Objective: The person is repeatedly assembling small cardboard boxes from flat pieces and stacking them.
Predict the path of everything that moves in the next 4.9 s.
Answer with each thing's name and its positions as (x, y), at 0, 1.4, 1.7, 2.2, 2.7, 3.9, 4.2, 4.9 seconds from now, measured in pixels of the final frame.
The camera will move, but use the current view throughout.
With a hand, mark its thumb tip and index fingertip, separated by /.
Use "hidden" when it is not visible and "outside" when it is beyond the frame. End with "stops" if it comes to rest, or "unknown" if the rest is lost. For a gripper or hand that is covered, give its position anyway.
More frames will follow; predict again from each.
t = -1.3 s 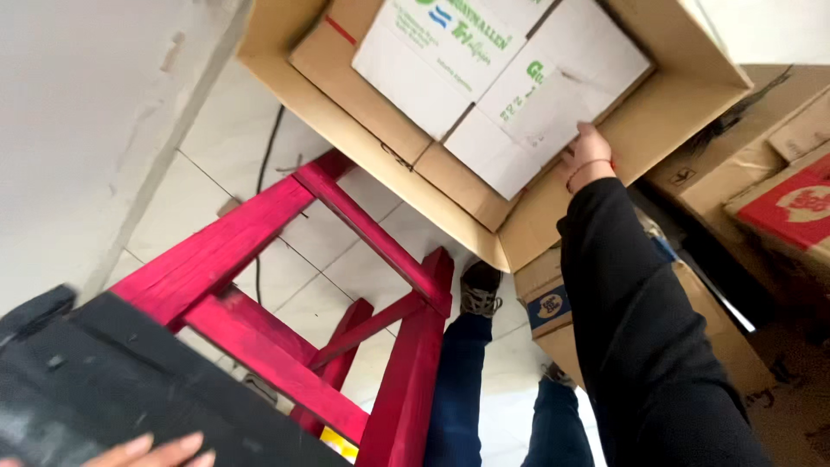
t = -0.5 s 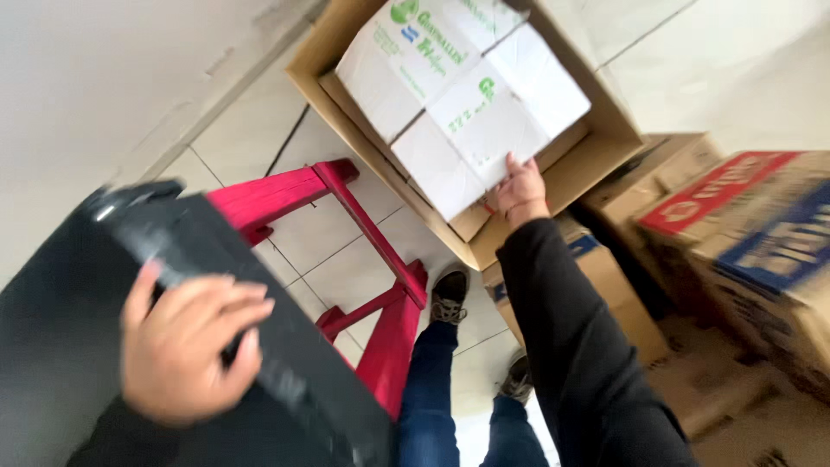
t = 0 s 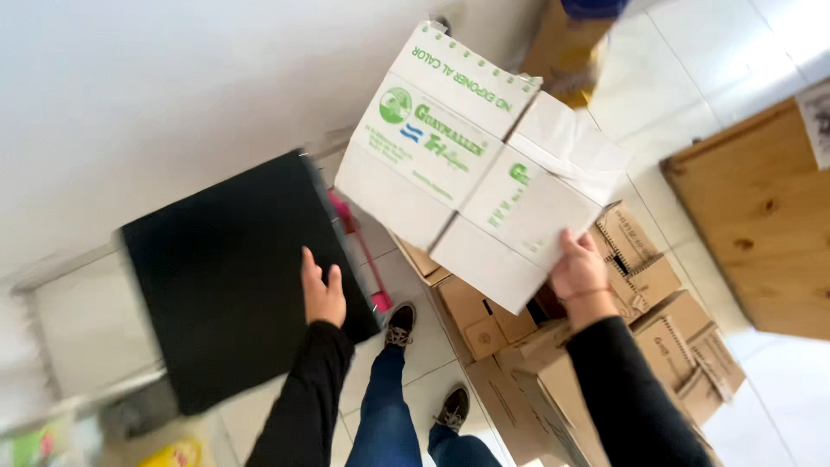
white cardboard box with green print: (477, 169) (176, 295) (189, 287) (199, 303) (172, 292) (166, 235) (230, 241) (203, 268)
left hand: (328, 268)/(303, 249) (152, 382)/(141, 381) (157, 352)/(158, 348) (190, 292)/(103, 279) (82, 270)/(111, 266) outside/(75, 259) (170, 336)/(141, 307) (174, 342)/(160, 333)
right hand: (562, 229)/(568, 220) (225, 310)/(257, 243) (247, 288)/(243, 230) (245, 350)/(234, 322) (172, 228)/(130, 214) (278, 249)/(258, 202) (339, 273)/(327, 241) (279, 296)/(272, 272)

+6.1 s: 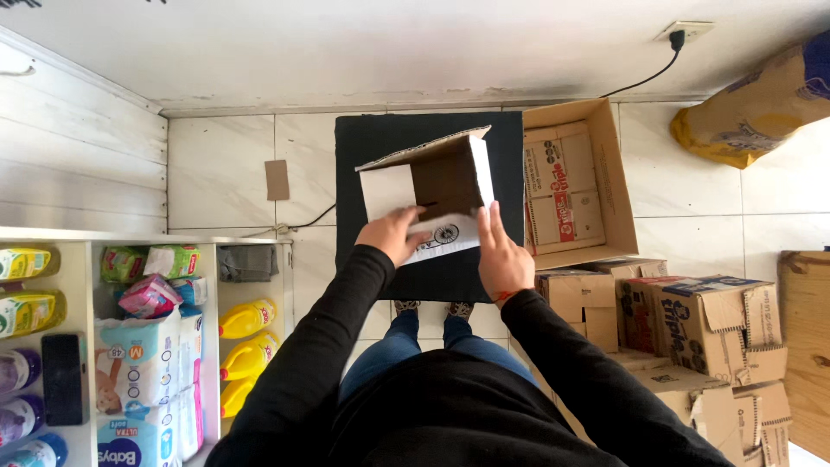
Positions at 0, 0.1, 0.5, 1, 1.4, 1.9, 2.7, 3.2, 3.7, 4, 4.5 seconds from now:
white cardboard box with green print: (431, 201) (424, 202) (422, 204) (441, 217) (442, 220) (442, 216) (441, 206) (441, 215) (480, 231) (549, 275) (582, 309)
left hand: (426, 233)/(421, 216) (426, 226)/(416, 215) (412, 205)/(364, 172) (426, 181)/(407, 149) (395, 176)/(385, 155) (424, 189)/(398, 164) (423, 173)/(409, 157) (411, 206)/(379, 189) (466, 222)/(439, 185) (552, 256)/(545, 214) (589, 295)/(604, 265)
right hand: (492, 243)/(481, 207) (479, 246)/(463, 215) (457, 250)/(444, 233) (454, 156)/(437, 122) (463, 166)/(443, 151) (461, 183)/(448, 164) (472, 214)/(458, 203) (488, 205)/(498, 199) (536, 247)/(548, 243) (599, 316)/(602, 321) (595, 338)/(608, 363)

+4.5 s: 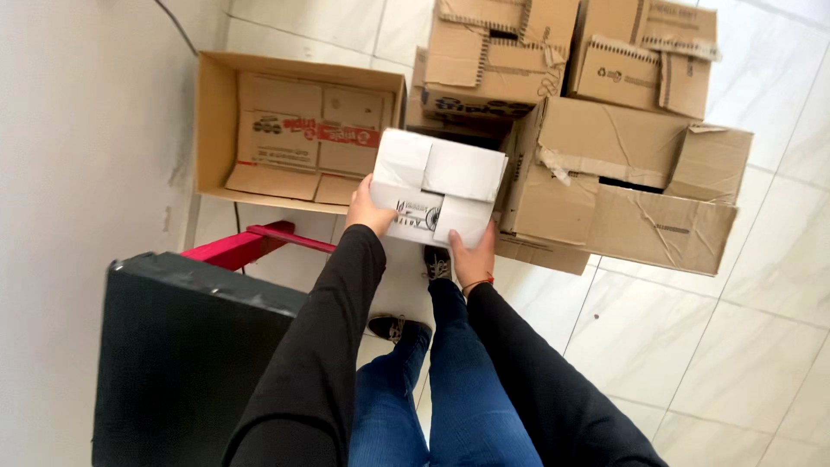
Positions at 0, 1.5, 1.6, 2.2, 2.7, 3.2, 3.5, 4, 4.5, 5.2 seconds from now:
white cardboard box with green print: (436, 188) (347, 309) stops
brown cardboard box with red 'triple' label: (315, 130) (319, 139) (322, 140) (301, 135) (270, 110) (183, 302) (169, 432) (185, 444) (134, 461) (133, 451)
left hand: (397, 213)/(371, 175) (190, 305)/(198, 295) unknown
right hand: (448, 230)/(489, 214) (381, 171)/(385, 159) (370, 151)/(388, 154) (353, 150)/(360, 153) (342, 105)/(346, 103) (269, 224)/(252, 213) (185, 344)/(163, 343) (91, 353)/(95, 354) outside/(8, 402) (135, 437)/(78, 422)

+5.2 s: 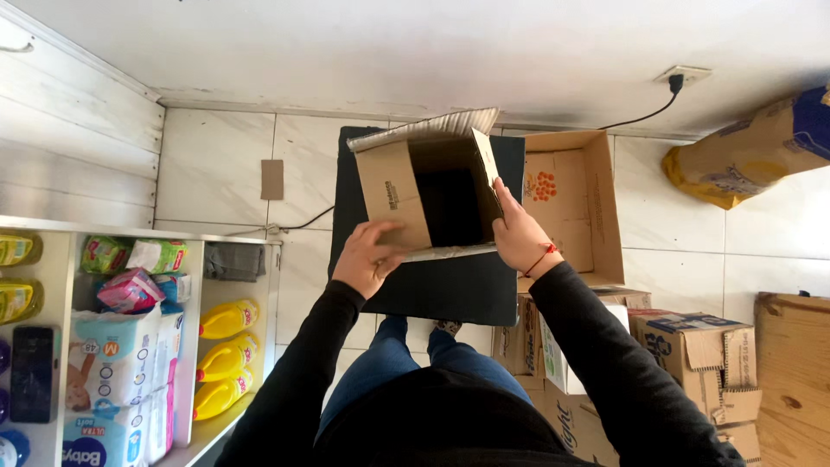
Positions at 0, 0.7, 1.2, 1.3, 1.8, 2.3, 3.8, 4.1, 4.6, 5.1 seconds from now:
brown cardboard box with red 'triple' label: (425, 192) (423, 204) (438, 196) (440, 197) (432, 226) (425, 227) (444, 238) (452, 208) (437, 216) (430, 215)
left hand: (405, 261)/(405, 250) (430, 214)/(367, 185) (439, 191)/(431, 130) (442, 202)/(434, 142) (427, 226)/(395, 186) (389, 204)/(368, 186) (412, 235)/(384, 214) (372, 186)/(380, 190) (424, 285)/(405, 235) (466, 260)/(459, 219)
right hand: (497, 222)/(492, 178) (466, 265)/(481, 210) (470, 262)/(484, 213) (468, 265)/(486, 220) (473, 262)/(476, 231) (464, 218)/(447, 177) (481, 227)/(509, 208) (516, 235)/(522, 199) (464, 273)/(487, 228) (479, 277)/(489, 206)

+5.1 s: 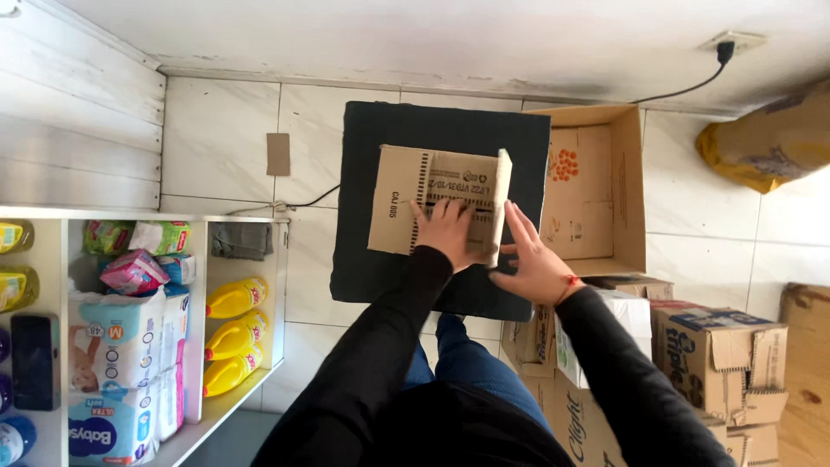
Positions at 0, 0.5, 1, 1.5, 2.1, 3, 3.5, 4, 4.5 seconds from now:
brown cardboard box with red 'triple' label: (441, 205) (433, 201) (446, 205) (455, 204) (462, 204) (471, 202) (467, 216) (461, 215) (493, 255)
left hand: (479, 254)/(472, 209) (472, 252)/(464, 217) (461, 268)/(461, 253) (450, 223)/(396, 173) (422, 201)/(402, 157) (406, 209)/(421, 173) (417, 225)/(372, 198) (441, 203)/(400, 165) (485, 227)/(460, 204)
right hand: (493, 277)/(507, 199) (483, 240)/(476, 209) (480, 220)/(486, 188) (478, 236)/(518, 210) (431, 212)/(437, 156) (432, 155)/(431, 151) (419, 206)/(416, 184) (492, 226)/(536, 196) (550, 281)/(557, 282)

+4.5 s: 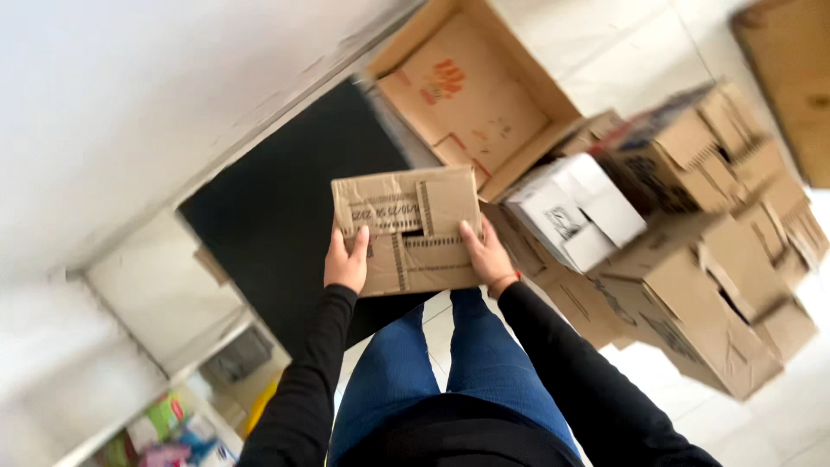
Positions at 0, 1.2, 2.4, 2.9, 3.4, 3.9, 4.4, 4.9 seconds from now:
brown cardboard box with red 'triple' label: (407, 231) (588, 224) stops
larger brown cardboard box with orange cookie print: (467, 104) (467, 104) (456, 129) (451, 140) (457, 116) (576, 10) (330, 166) (281, 227)
left hand: (365, 224)/(337, 216) (509, 216)/(513, 173) unknown
right hand: (459, 224)/(475, 212) (571, 272)/(603, 252) (524, 143)/(528, 159) (495, 157)/(509, 173) (501, 127)/(509, 131) (711, 40)/(722, 21) (510, 120)/(512, 98) (366, 61)/(369, 2)

